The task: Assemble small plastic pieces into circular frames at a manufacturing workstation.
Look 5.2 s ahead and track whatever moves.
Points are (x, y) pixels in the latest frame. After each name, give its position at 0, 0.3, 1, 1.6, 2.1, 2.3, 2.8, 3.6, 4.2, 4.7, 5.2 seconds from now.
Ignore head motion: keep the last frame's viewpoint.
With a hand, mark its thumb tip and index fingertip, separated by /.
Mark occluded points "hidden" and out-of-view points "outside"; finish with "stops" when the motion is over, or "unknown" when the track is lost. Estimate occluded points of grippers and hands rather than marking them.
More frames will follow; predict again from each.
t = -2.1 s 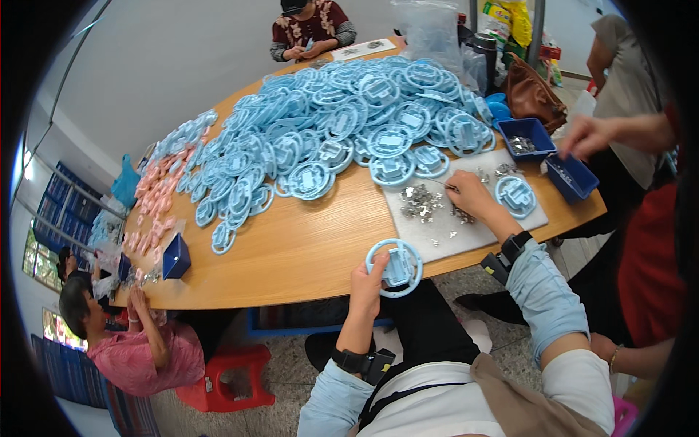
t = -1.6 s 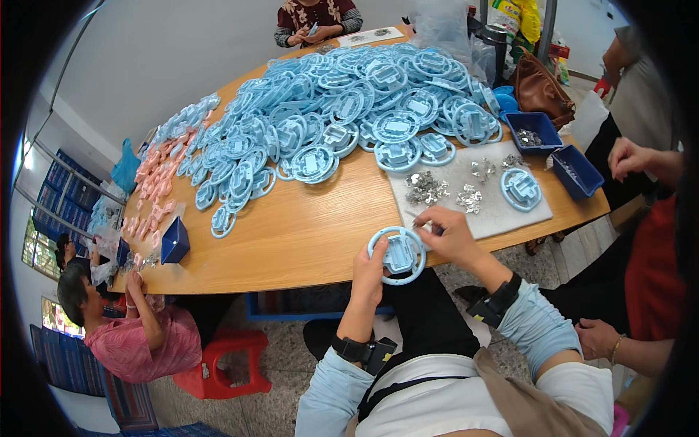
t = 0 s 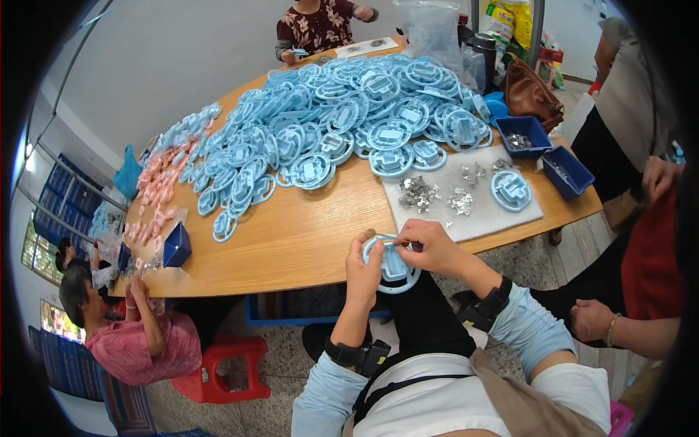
light blue plastic wheel frame: (391, 264) (393, 269) (384, 276) (336, 314) hidden hidden hidden hidden hidden hidden hidden
thin metal hand tool: (402, 244) (390, 254) (396, 233) (351, 294) (393, 258) (387, 262) stops
stack of light blue wheel frames: (311, 172) (311, 172) (311, 172) (311, 172) (311, 172) (310, 172) (325, 203) (370, 219) stops
light blue plastic wheel frame: hidden hidden hidden hidden hidden hidden hidden (295, 133) (334, 203) stops
pair of light blue wheel frames: (342, 117) (342, 117) (342, 117) (342, 117) (342, 117) (342, 117) (342, 117) (342, 117) (342, 117) (351, 111) (294, 171)
left hand: (378, 241)/(372, 231) (382, 248)/(374, 232) (372, 261)/(373, 251) (320, 305)/(329, 302) (302, 227)/(299, 223) (315, 195)/(310, 170) (312, 200)/(312, 200) (308, 162)/(305, 141) (315, 191)/(305, 185) (366, 134)/(359, 109) (284, 173)/(285, 166)
right hand: (401, 248)/(401, 244) (401, 260)/(397, 252) (390, 263)/(389, 245) (353, 300)/(352, 286) (402, 257)/(399, 251) (397, 261)/(395, 255) (399, 259)/(398, 253) (396, 266)/(398, 260) (398, 261)/(398, 257) (398, 268)/(398, 259) (398, 267)/(398, 257)

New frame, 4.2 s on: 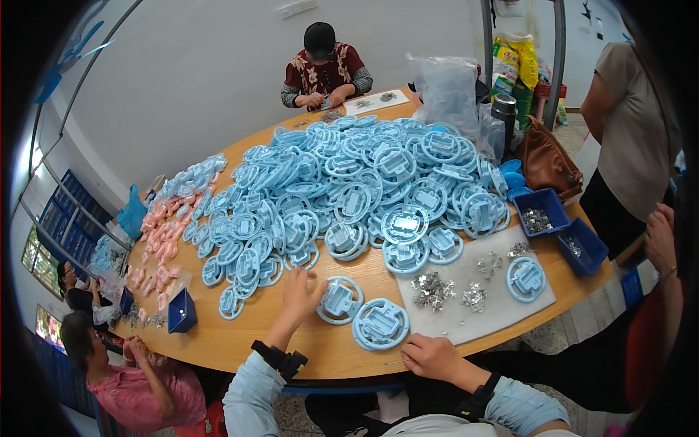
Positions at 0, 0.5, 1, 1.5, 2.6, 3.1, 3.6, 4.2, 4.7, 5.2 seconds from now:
thin metal hand tool: (398, 362) (396, 365) (398, 361) (393, 362) (415, 347) (431, 329) (428, 333) (437, 301) (459, 285) (449, 299)
pair of light blue wheel frames: (353, 202) (361, 191) (301, 265) (301, 319) stops
light blue plastic wheel frame: (404, 223) (404, 223) (404, 223) (404, 223) (356, 334) (392, 355) (390, 361) (392, 350) (392, 353) (401, 348)
left hand: (323, 280)/(312, 271) (376, 214)/(369, 185) (290, 262)/(291, 251) (317, 287)/(297, 260) (331, 327)/(344, 319) (375, 363)/(386, 348) (389, 373)/(391, 354) (386, 345)/(389, 333) (379, 346)/(383, 335) (391, 340)/(393, 332)
right hand: (407, 356)/(408, 353) (407, 362)/(407, 354) (407, 361)/(408, 353) (407, 357)/(407, 351) (410, 351)/(409, 343) (413, 352)/(409, 345) (414, 353)/(412, 354) (437, 308)/(443, 309) (461, 295)/(464, 293) (453, 304)/(455, 301)

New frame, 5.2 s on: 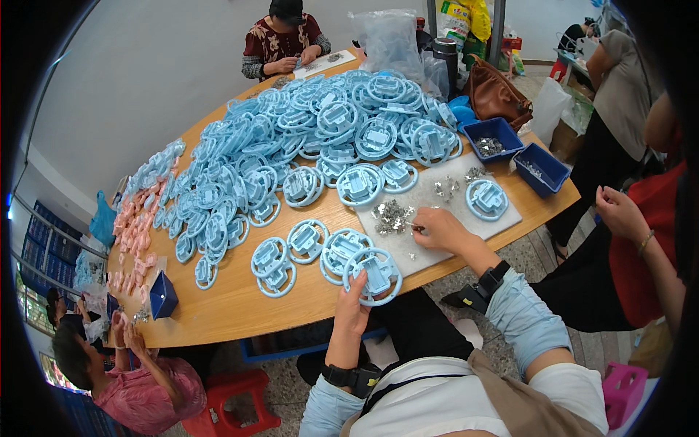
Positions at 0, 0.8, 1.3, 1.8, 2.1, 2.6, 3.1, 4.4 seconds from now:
thin metal hand tool: (413, 226) (399, 244) (385, 261) (388, 264) (391, 265) (391, 266) (400, 245) hidden
light blue plastic wheel frame: (372, 276) (383, 270) (381, 273) (381, 279) (385, 282) (385, 283) (386, 282) (382, 279)
left hand: (362, 273)/(364, 265) (377, 267)/(374, 256) (374, 266)/(372, 257) (371, 261)/(373, 258) (371, 263)/(377, 260) (374, 262)/(379, 259) (374, 262)/(380, 259) (383, 272)/(378, 261)
right hand: (418, 230)/(420, 227) (396, 247)/(398, 243) (387, 264)/(389, 260) (389, 268)/(386, 260) (393, 270)/(390, 264) (394, 270)/(393, 265) (393, 264)/(394, 260) (396, 265)/(391, 248)

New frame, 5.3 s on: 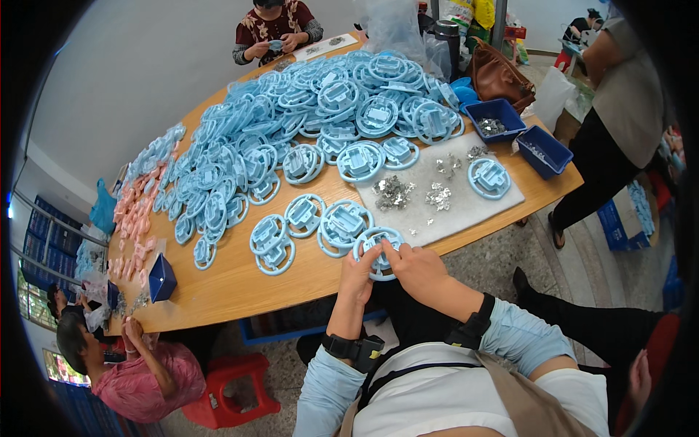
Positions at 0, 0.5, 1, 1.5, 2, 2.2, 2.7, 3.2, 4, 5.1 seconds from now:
thin metal hand tool: hidden hidden (411, 219) (381, 240) (367, 249) (361, 253) hidden hidden (409, 232) (446, 176)
light blue plastic wheel frame: (380, 253) (388, 285) (383, 257) (384, 260) (384, 261) (383, 262) (381, 261) (381, 258) (392, 264) (397, 255)
left hand: (379, 246)/(378, 240) (380, 287)/(385, 274) (365, 256)/(367, 245) (376, 258)/(376, 246) (376, 258)/(375, 247) (376, 260)/(374, 247) (374, 258)/(374, 246) (373, 255)/(372, 242) (372, 253)/(379, 243) (380, 240)/(386, 238)
right hand: (404, 265)/(388, 244) (403, 272)/(392, 256) (417, 233)/(422, 232) (388, 247)/(387, 240) (386, 249)/(384, 244) (385, 253)/(378, 248) (401, 256)/(389, 237) (405, 269)/(391, 246) (410, 247)/(405, 232) (445, 186)/(446, 183)

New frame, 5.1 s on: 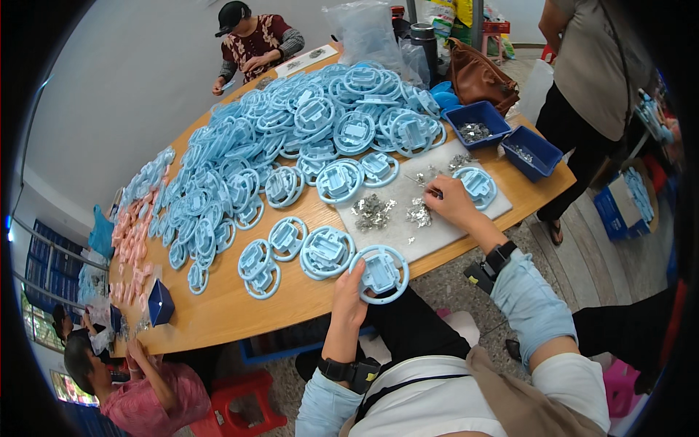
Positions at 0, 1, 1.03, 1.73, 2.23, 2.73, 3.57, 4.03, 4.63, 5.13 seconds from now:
thin metal hand tool: (427, 189) (389, 258) (388, 250) (357, 293) (353, 309) (349, 325) (395, 229) (383, 239) (405, 223) (390, 223)
light blue plastic wheel frame: (379, 274) (381, 275) (381, 274) (359, 321) hidden hidden hidden hidden hidden hidden
light blue plastic wheel frame: hidden hidden hidden hidden (330, 246) (336, 289) (353, 276) (358, 277) stops
left hand: (361, 261)/(367, 257) (367, 261)/(373, 257) (367, 260)/(372, 256) (348, 308)/(352, 296) (297, 328)/(310, 327) (323, 285)/(328, 274) (348, 273)/(347, 262) (345, 269)/(348, 266) (350, 270)/(351, 264) (351, 271)/(351, 265)
right hand: (426, 200)/(427, 196) (392, 266)/(388, 256) (390, 265)/(386, 252) (360, 315)/(355, 291) (359, 264)/(355, 258) (361, 310)/(363, 305) (404, 240)/(406, 240) (395, 241)/(395, 238) (408, 228)/(405, 224) (393, 228)/(395, 224)

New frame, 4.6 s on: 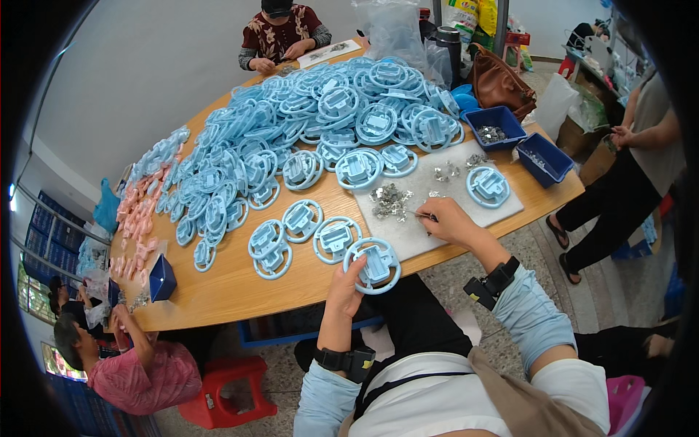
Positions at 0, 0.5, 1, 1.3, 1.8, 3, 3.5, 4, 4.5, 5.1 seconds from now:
thin metal hand tool: (421, 214) (406, 214) (377, 246) (377, 252) (383, 255) hidden hidden (403, 247) (421, 232) (443, 227)
light blue plastic wheel frame: (371, 265) (373, 266) (372, 266) (372, 266) (372, 270) (371, 270) (372, 270) (374, 269) (385, 280) (384, 257)
left hand: (363, 256)/(364, 251) (364, 257)/(364, 252) (364, 256)/(362, 247) (363, 252)/(363, 246) (364, 253)/(366, 248) (368, 259)/(366, 256) (369, 261)/(367, 257) (370, 265)/(369, 254) (378, 267)/(385, 264) (375, 251)/(376, 243)
right hand: (423, 219)/(420, 215) (409, 218)/(411, 215) (380, 251)/(378, 245) (380, 255)/(380, 249) (381, 259)/(375, 249) (400, 280)/(385, 261) (396, 281)/(383, 261) (410, 266)/(409, 245) (426, 242)/(421, 235) (444, 238)/(446, 234)

